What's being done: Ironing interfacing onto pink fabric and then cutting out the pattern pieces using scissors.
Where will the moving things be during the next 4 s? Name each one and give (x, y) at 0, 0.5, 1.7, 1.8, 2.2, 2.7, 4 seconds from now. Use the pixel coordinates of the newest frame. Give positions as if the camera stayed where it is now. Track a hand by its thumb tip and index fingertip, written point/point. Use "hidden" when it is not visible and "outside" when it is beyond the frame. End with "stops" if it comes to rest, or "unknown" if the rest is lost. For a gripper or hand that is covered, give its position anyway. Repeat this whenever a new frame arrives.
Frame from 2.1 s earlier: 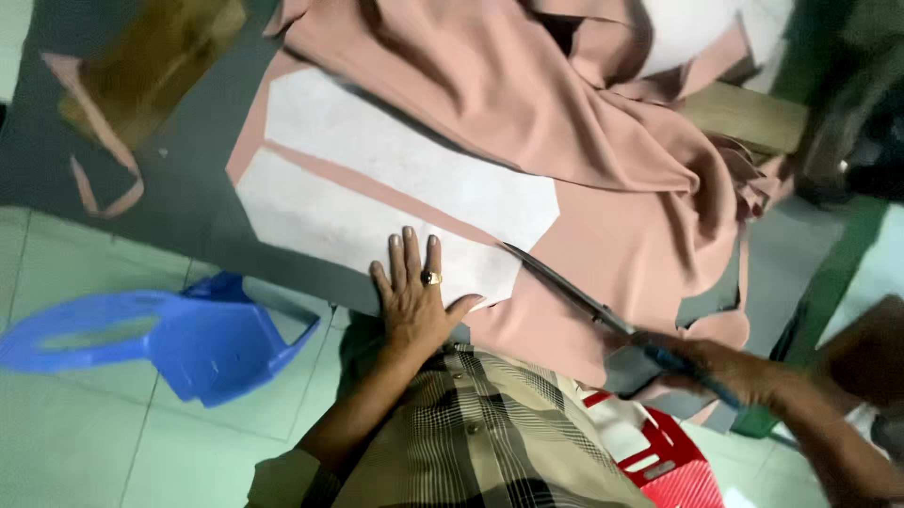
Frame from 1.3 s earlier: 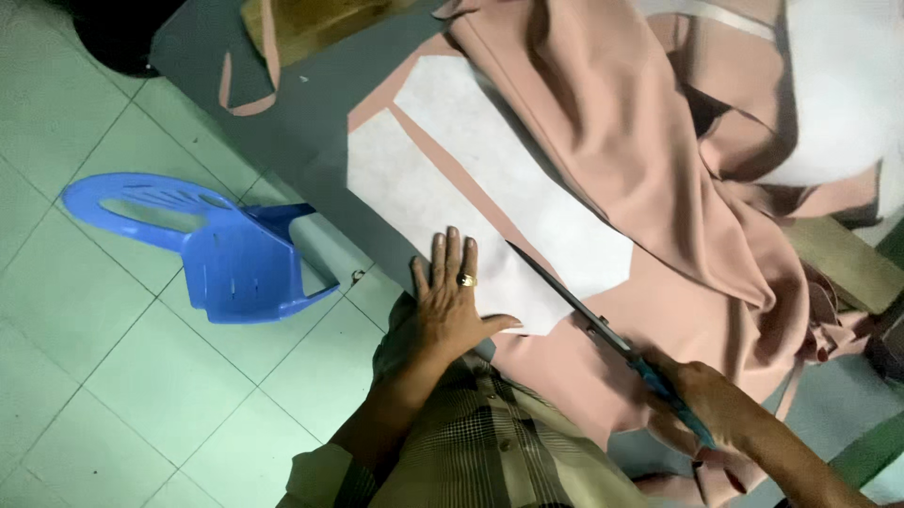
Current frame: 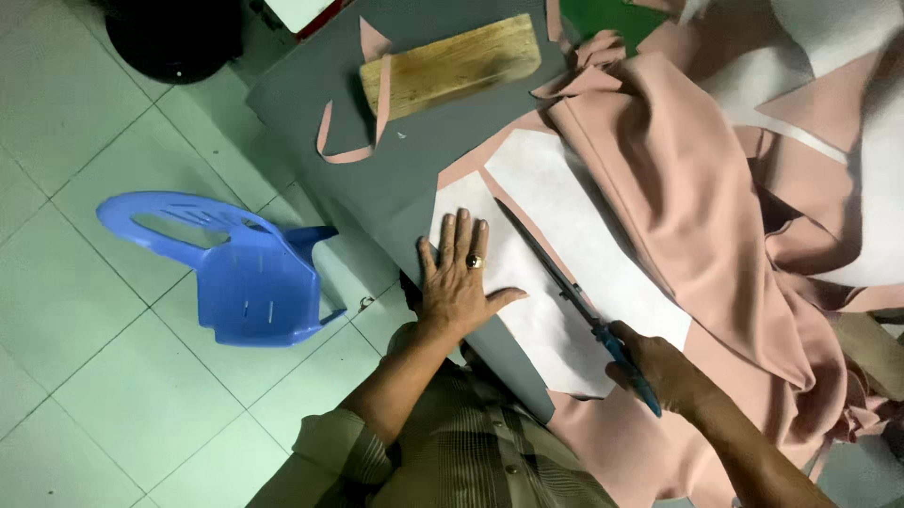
large scissors with teal handles: (579, 302) (549, 279) (373, 321) (354, 306) (353, 236) (353, 256) (585, 450)
white interfaced pattern piece: (517, 285) (517, 285) (514, 274) (513, 273) (512, 278) (511, 270) (555, 84)
small pink fabric scrap: hidden hidden (427, 163) (428, 160) (425, 165) (413, 169) (482, 229)
left hand: (524, 298)/(483, 223) (523, 293)/(480, 220) (424, 174)/(410, 166) (421, 176)/(408, 168) (418, 178)/(409, 162) (414, 183)/(408, 171) (598, 150)/(613, 124)
right hand: (604, 368)/(604, 343) (557, 351)/(565, 329) (326, 390)/(335, 375) (299, 348)/(315, 336) (283, 262)/(300, 262) (300, 307)/(312, 295) (535, 491)/(536, 478)

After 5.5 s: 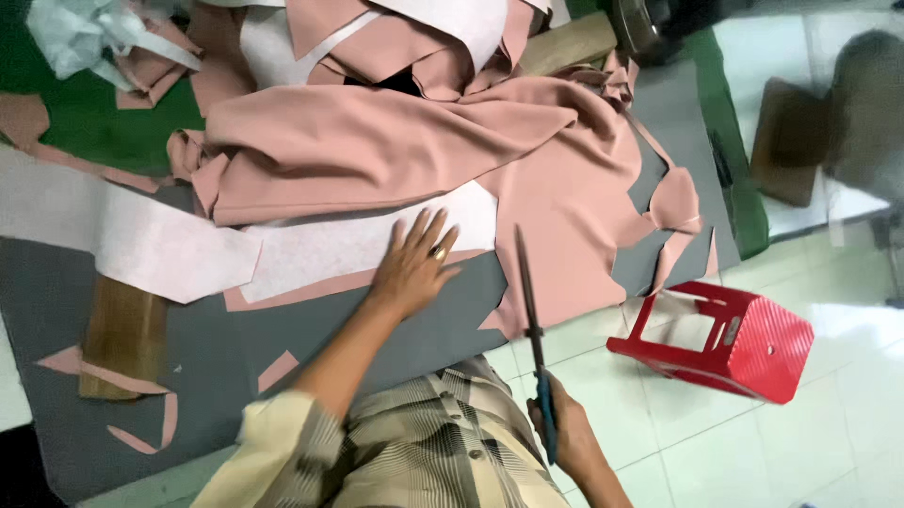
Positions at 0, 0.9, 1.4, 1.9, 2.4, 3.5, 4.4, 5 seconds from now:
large scissors with teal handles: (537, 339) (579, 249) (555, 362) (575, 319) (563, 320) (545, 236) (459, 271) (402, 310)
white interfaced pattern piece: (360, 246) (382, 304) (361, 314) (368, 316) stops
large pink fabric: (466, 155) (443, 184) (438, 172) stops
left hand: (455, 268)/(453, 227) (283, 354)/(284, 348) (440, 311)/(439, 284) (478, 287)/(456, 253) (484, 292)/(456, 255) (473, 297)/(403, 282) (332, 312)/(270, 304) (330, 316)/(268, 307)
right hand: (533, 400)/(534, 381) (579, 298)/(597, 270) (600, 417)/(594, 389) (611, 375)/(590, 357) (599, 375)/(592, 362) (619, 231)/(573, 218) (549, 272)/(520, 257) (484, 299)/(469, 290)

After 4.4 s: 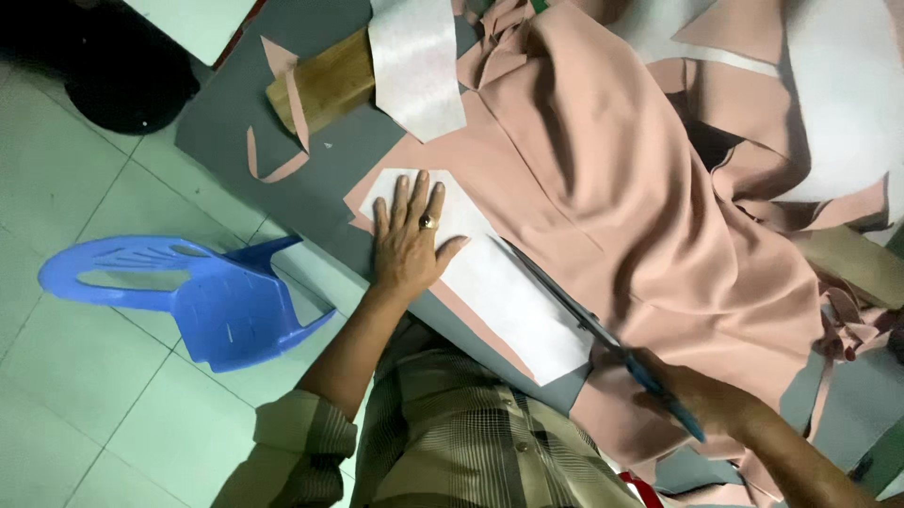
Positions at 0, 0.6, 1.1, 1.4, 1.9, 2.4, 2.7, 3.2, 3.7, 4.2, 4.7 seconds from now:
large scissors with teal handles: (593, 326) (532, 305) (518, 255) (534, 179) (523, 164) (525, 197) (666, 278) (678, 346) (695, 325) (689, 316) (620, 415)
white interfaced pattern piece: (477, 275) (477, 275) (477, 275) (477, 275) (477, 275) (477, 275) (464, 267) (722, 341) (450, 246) (435, 239) (424, 250)
large pink fabric: (636, 226) (636, 226) (636, 226) (636, 226) (636, 226) (631, 201) (650, 219) (654, 248) stops
left hand: (467, 239)/(440, 185) (461, 239)/(434, 184) (459, 236)/(432, 185) (460, 238)/(427, 189) (458, 234)/(426, 190) (458, 237)/(428, 190) (487, 266)/(494, 231) (640, 338)/(638, 320) (355, 229)/(340, 233) (440, 238)/(420, 228) (494, 324)/(492, 319)
right hand: (635, 401)/(622, 362) (569, 359)/(564, 339) (573, 323)/(559, 301) (601, 192)/(587, 197) (609, 190)/(581, 172) (602, 253)/(589, 213) (683, 349)/(702, 311) (553, 409)/(584, 351) (674, 368)/(708, 346) (670, 386)/(703, 326) (592, 459)/(579, 448)

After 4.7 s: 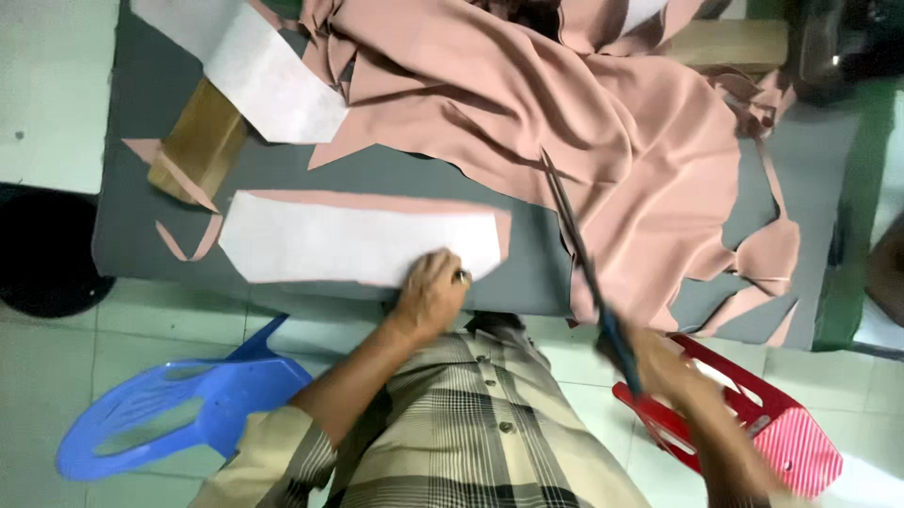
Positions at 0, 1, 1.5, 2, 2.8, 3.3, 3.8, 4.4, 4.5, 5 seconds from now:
large scissors with teal handles: (588, 271) (498, 363) (539, 356) (598, 280) (567, 278) (530, 276) (504, 270) (452, 267) (445, 265) (403, 257)
white interfaced pattern piece: (363, 240) (357, 267) stops
left hand: (464, 272)/(460, 268) (470, 295)/(493, 281) (466, 289)/(482, 273) (473, 289)/(412, 257) (472, 292)/(411, 258) (427, 278)/(376, 250) (390, 271)/(350, 241) (329, 248)/(290, 219) (326, 248)/(288, 217) (314, 244)/(276, 213)
right hand: (603, 332)/(592, 332) (500, 428)/(501, 415) (569, 429)/(556, 400) (677, 322)/(628, 276) (645, 317)/(619, 292) (607, 311)/(586, 289) (571, 308)/(559, 287) (524, 304)/(502, 284) (516, 306)/(498, 287) (473, 297)/(464, 279)

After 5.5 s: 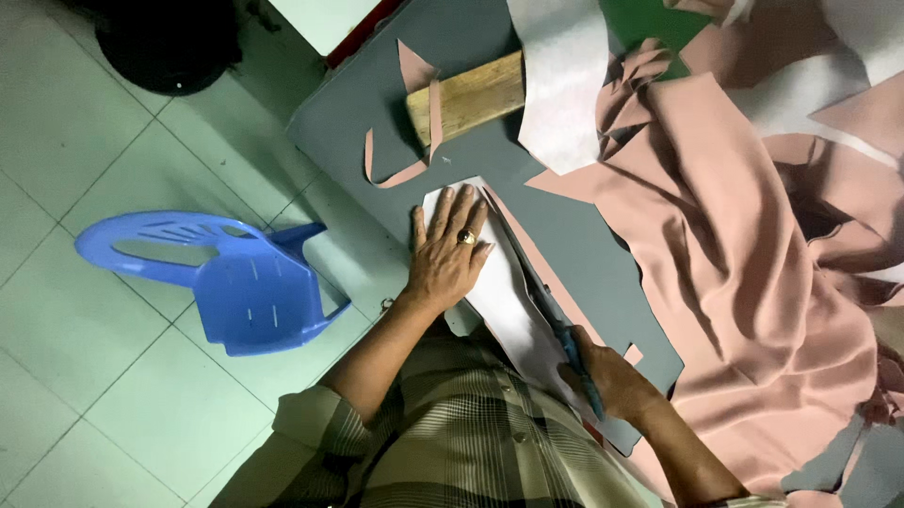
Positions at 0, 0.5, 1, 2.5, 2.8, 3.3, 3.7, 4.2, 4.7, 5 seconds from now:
large scissors with teal handles: (545, 299) (529, 281) (717, 366) (756, 409) (756, 409) (756, 409) (756, 409) (749, 403) (744, 486) (689, 472)
white interfaced pattern piece: (503, 299) (503, 299) (521, 295) (555, 340) (610, 364) (594, 241) (517, 276) (525, 280) (522, 289) (522, 289)
long thin pink fabric strip: (548, 277) (548, 277) (548, 277) (551, 282) hidden hidden hidden (339, 383) stops
left hand: (490, 247)/(483, 202) (488, 245)/(482, 202) (533, 293)/(541, 275) (557, 373)/(561, 360) (645, 404)/(605, 375) (605, 265)/(572, 212) (489, 272)/(454, 240) (592, 381)/(600, 369) (609, 395)/(615, 390) (611, 398)/(621, 391)
right hand: (559, 370)/(565, 356) (541, 362)/(551, 333) (690, 430)/(713, 402) (661, 299)/(662, 296) (474, 383)/(466, 362) (614, 370)/(631, 357) (688, 428)/(701, 412) (715, 467)/(762, 420) outside outside

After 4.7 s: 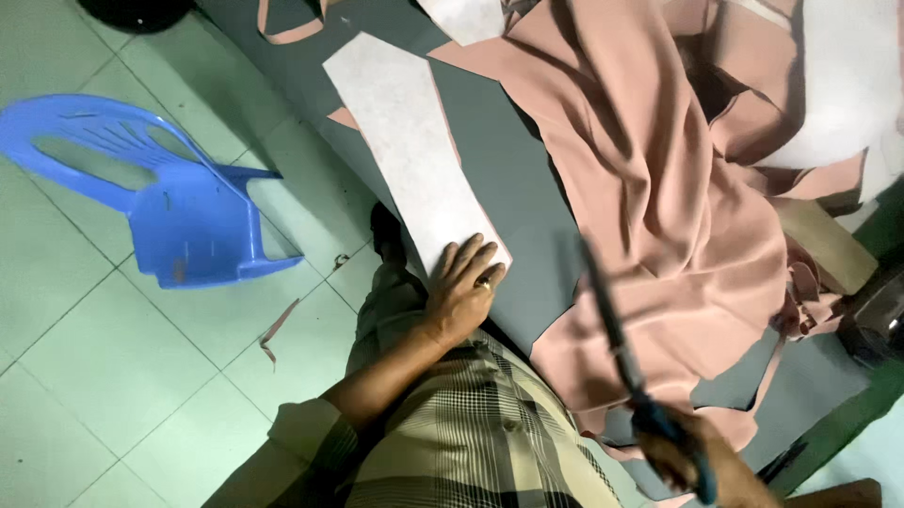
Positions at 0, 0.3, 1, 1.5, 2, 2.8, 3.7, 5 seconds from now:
large scissors with teal handles: (624, 361) (574, 352) (554, 326) (532, 302) (511, 278) (492, 265) (528, 295) (461, 221)
left hand: (498, 272)/(505, 268) (499, 274)/(509, 266) (493, 278)/(503, 269) (491, 277)/(504, 270) (486, 280)/(499, 267) (429, 167)/(441, 125) (462, 220)/(460, 223) (449, 216)/(445, 213)
right hand: (641, 428)/(636, 434) (604, 437)/(601, 425) (588, 401)/(576, 384) (564, 378)/(559, 356) (534, 357)/(536, 349) (517, 359)/(520, 339) (563, 377)/(545, 356) (480, 311)/(483, 309)

